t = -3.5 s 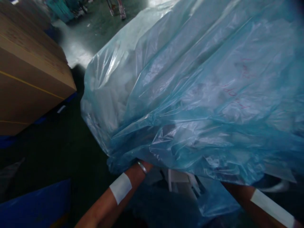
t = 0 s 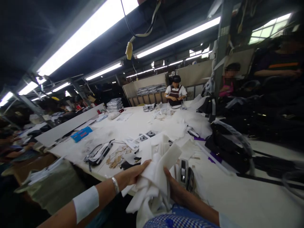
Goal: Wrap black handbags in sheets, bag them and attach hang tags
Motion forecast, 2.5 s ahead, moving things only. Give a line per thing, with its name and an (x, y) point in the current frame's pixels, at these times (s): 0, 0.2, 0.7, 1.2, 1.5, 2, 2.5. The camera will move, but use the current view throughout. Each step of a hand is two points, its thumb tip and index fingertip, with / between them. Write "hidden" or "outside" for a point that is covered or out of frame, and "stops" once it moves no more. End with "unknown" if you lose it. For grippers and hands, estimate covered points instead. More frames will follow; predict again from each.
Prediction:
bundle of white foam strips: (154, 177) (160, 163) (176, 127) (182, 124) (180, 128) (180, 128) hidden
left hand: (151, 160)/(154, 170) (160, 146)/(160, 154) (171, 115)/(170, 119) (174, 115)/(173, 114) (169, 119)/(169, 117) (137, 147)/(138, 148) outside
right hand: (164, 166)/(154, 169) (170, 156)/(160, 156) (177, 123)/(172, 124) (177, 126)/(184, 128) (180, 133)/(184, 136) (167, 147)/(168, 149) (150, 216)/(150, 218)

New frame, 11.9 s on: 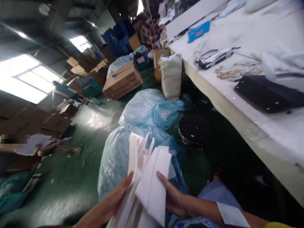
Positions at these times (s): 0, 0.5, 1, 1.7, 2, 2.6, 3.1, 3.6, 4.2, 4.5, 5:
bundle of white foam strips: (143, 184) (209, 124) outside outside stops
black handbag with gold clasp: (268, 94) (268, 94) (268, 94) (268, 94) (268, 94) (268, 94) (268, 94) (267, 93) (264, 89) (265, 91) (260, 92)
translucent white wrapping sheet: hidden (296, 81) (296, 81) (296, 81) (296, 81) (296, 81) (296, 81) (280, 79) (273, 77) (273, 82) (264, 86)
right hand: (159, 173)/(144, 182) (285, 119)/(244, 118) unknown

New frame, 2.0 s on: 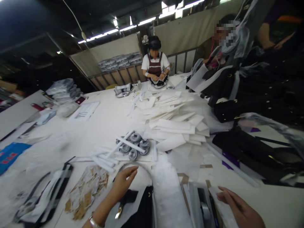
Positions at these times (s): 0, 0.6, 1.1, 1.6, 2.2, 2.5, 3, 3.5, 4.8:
black handbag with gold clasp: (133, 208) (133, 208) (133, 208) (128, 215) (123, 219) (126, 210) (125, 208) (129, 205) (128, 206)
translucent white wrapping sheet: (131, 206) (131, 206) (131, 206) (117, 221) (115, 219) (122, 213) (124, 207) (128, 206) (130, 203)
left hand: (137, 170)/(139, 168) (113, 219)/(114, 206) (117, 225)/(121, 208) outside/(120, 217) outside/(121, 219) outside/(122, 218) outside/(119, 221) outside (119, 227)/(125, 222)
right hand: (224, 194)/(219, 189) outside outside outside outside/(114, 227) outside/(123, 222) outside/(122, 215) outside/(124, 222) (125, 219)/(126, 215)

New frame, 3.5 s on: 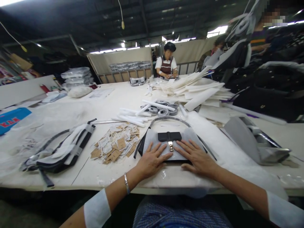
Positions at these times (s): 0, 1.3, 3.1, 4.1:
wide white foam strip: (200, 99) (200, 99) (207, 93) (167, 136)
left hand: (166, 165)/(172, 154) (167, 157)/(172, 152) (167, 154)/(174, 150) (168, 157)/(174, 149)
right hand: (181, 165)/(175, 148) (175, 144)/(173, 145) (208, 91)/(208, 92) (173, 144)/(165, 132)

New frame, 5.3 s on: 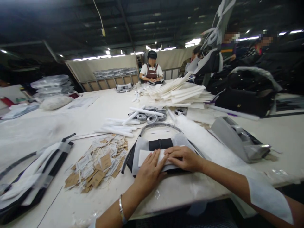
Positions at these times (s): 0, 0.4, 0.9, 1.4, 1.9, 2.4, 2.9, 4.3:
translucent white wrapping sheet: (143, 148) (143, 148) (143, 148) (143, 148) (160, 152) (161, 153) (161, 153) (152, 150)
wide white foam strip: (159, 157) (164, 155) (164, 153) (163, 154) (163, 154) (166, 155) (164, 156) (156, 149)
long narrow white wrapping strip: (172, 116) (172, 116) (172, 116) (176, 121) (197, 110) (173, 182) (174, 171) (180, 156)
left hand: (164, 172)/(167, 155) (161, 170)/(168, 156) (163, 168)/(168, 156) (158, 168)/(168, 156) (160, 166)/(168, 153) (165, 167)/(169, 152) (162, 168)/(170, 157) (156, 163)/(163, 146)
right hand: (169, 161)/(166, 161) (173, 120)/(173, 117) (185, 125)/(187, 124) (182, 128)/(184, 125) (204, 119)/(201, 115) (190, 174)/(181, 169) (185, 166)/(176, 156) (181, 181)/(179, 175)

